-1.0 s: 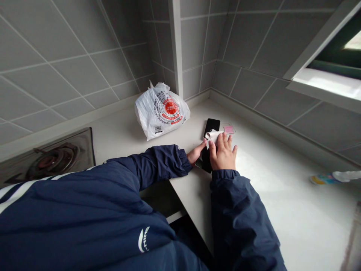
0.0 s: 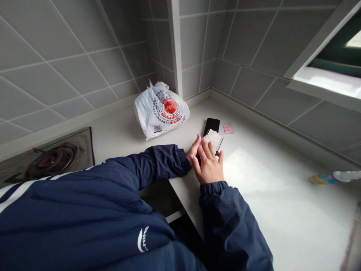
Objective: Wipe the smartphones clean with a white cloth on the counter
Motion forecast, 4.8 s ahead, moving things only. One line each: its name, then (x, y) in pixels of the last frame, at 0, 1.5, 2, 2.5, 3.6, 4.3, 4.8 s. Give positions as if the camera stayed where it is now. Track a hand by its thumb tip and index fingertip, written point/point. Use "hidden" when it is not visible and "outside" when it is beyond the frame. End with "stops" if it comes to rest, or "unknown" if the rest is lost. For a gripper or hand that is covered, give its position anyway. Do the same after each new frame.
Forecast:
white-backed smartphone: hidden (211, 144) (208, 145) (207, 144) (210, 147) (205, 155) (211, 145)
white cloth: (213, 141) (210, 150) (207, 157) (212, 149) (209, 148) (211, 136) (214, 141)
right hand: (192, 155)/(197, 143) (199, 159)/(208, 147) (190, 169)/(202, 156) (187, 161)/(196, 148) (206, 158)/(209, 147) (208, 144)/(213, 134) (196, 153)/(198, 142)

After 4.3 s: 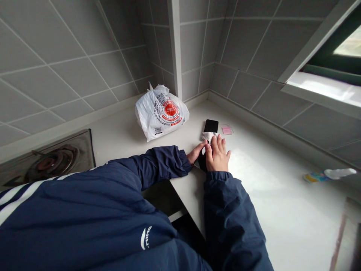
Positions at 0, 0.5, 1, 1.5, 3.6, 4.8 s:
white-backed smartphone: (205, 156) (211, 146) (207, 147) hidden (209, 146) (209, 147)
white cloth: (210, 138) (214, 142) (212, 156) (212, 139) (212, 148) (211, 153)
left hand: (207, 140)/(215, 137) (201, 138)/(221, 146) (199, 136)/(219, 145) unknown
right hand: (208, 145)/(212, 135) (197, 154)/(199, 143) (191, 167)/(195, 155) (197, 146)/(200, 137) (189, 155)/(198, 145) (189, 158)/(200, 150)

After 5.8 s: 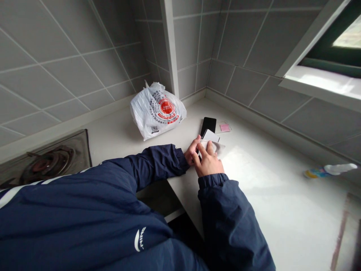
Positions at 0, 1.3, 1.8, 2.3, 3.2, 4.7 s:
white cloth: (217, 148) (210, 141) (205, 153) (198, 159) (204, 148) hidden
right hand: (192, 152)/(198, 143) (192, 152)/(196, 141) (184, 171)/(189, 152) (184, 184)/(193, 152) (199, 159)/(202, 147) unknown

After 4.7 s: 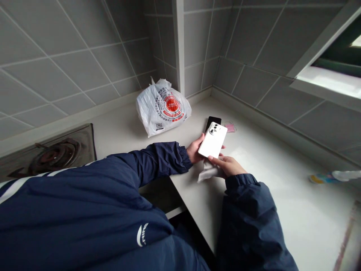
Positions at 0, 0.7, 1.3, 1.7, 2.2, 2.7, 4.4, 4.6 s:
white cloth: hidden (220, 142) (209, 146) (205, 146) (207, 149) (208, 149) (208, 149) (212, 149)
left hand: (203, 134)/(222, 139) (201, 135)/(218, 139) (200, 133)/(219, 141) (198, 133)/(219, 139) (199, 133)/(216, 134) (199, 133)/(215, 132) unknown

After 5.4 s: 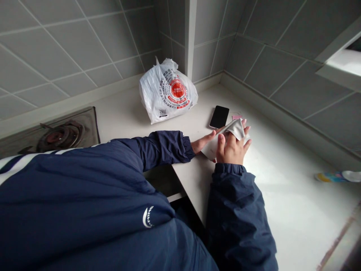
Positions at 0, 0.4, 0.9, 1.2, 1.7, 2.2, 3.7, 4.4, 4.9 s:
white-backed smartphone: (220, 130) (221, 131) (216, 130) (215, 130) (220, 131) (217, 143) (221, 131) (218, 131) (221, 137)
white cloth: (234, 129) (227, 130) (214, 141) (212, 143) (217, 137) (238, 129) (221, 138) (216, 141) (233, 133)
right hand: (219, 136)/(236, 122) (206, 141)/(214, 127) (195, 152)/(201, 137) (193, 156)/(199, 139) (192, 149)/(205, 133) (211, 139)/(228, 124) (209, 141)/(225, 134) (198, 145)/(212, 136) (215, 138)/(236, 128)

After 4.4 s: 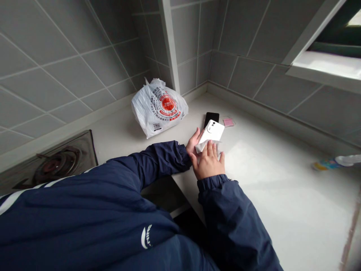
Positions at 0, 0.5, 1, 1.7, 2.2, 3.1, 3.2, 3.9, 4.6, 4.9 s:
white-backed smartphone: (210, 136) (213, 142) (213, 142) (213, 148) (211, 136) (213, 149) (212, 147) (210, 136) stops
white cloth: (209, 147) (223, 137) (225, 135) (224, 136) (210, 144) (228, 134) (225, 135) (212, 138) (211, 143) (206, 144)
left hand: (198, 129)/(214, 130) (205, 134)/(219, 131) (204, 135)/(221, 135) (206, 138)/(217, 137) (198, 129)/(214, 129) (207, 136)/(220, 136) (206, 137)/(219, 136) (197, 128)/(213, 130) (197, 128)/(211, 128) (197, 128)/(211, 126)
right hand: (192, 153)/(205, 142) (207, 144)/(225, 132) (202, 148)/(213, 133) (210, 144)/(222, 129) (192, 157)/(203, 142) (209, 144)/(223, 131) (207, 145)/(219, 130) (202, 150)/(201, 144) (197, 153)/(202, 142) (205, 149)/(206, 141)

